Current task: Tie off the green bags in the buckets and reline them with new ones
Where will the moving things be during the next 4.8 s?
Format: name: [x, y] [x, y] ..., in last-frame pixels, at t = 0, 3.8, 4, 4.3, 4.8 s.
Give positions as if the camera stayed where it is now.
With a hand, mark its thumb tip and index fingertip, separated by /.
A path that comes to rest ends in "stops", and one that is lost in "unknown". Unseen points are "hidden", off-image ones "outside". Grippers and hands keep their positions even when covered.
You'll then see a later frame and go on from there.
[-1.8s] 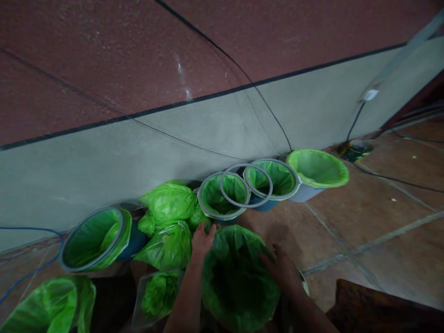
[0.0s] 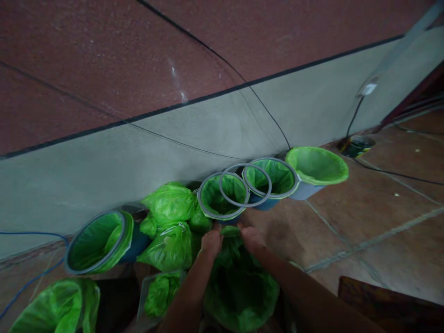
grey plastic rim ring: [246, 185] [245, 183] [232, 220] [242, 275] [240, 271]
left hand: [222, 237]/[220, 229] [197, 246]/[184, 241] [180, 239]/[188, 238] [200, 265]/[204, 261] [201, 270]/[201, 264]

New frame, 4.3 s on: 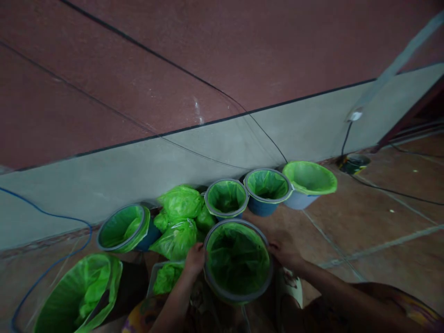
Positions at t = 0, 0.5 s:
right hand: [266, 248]/[266, 255] [263, 245]/[260, 247]

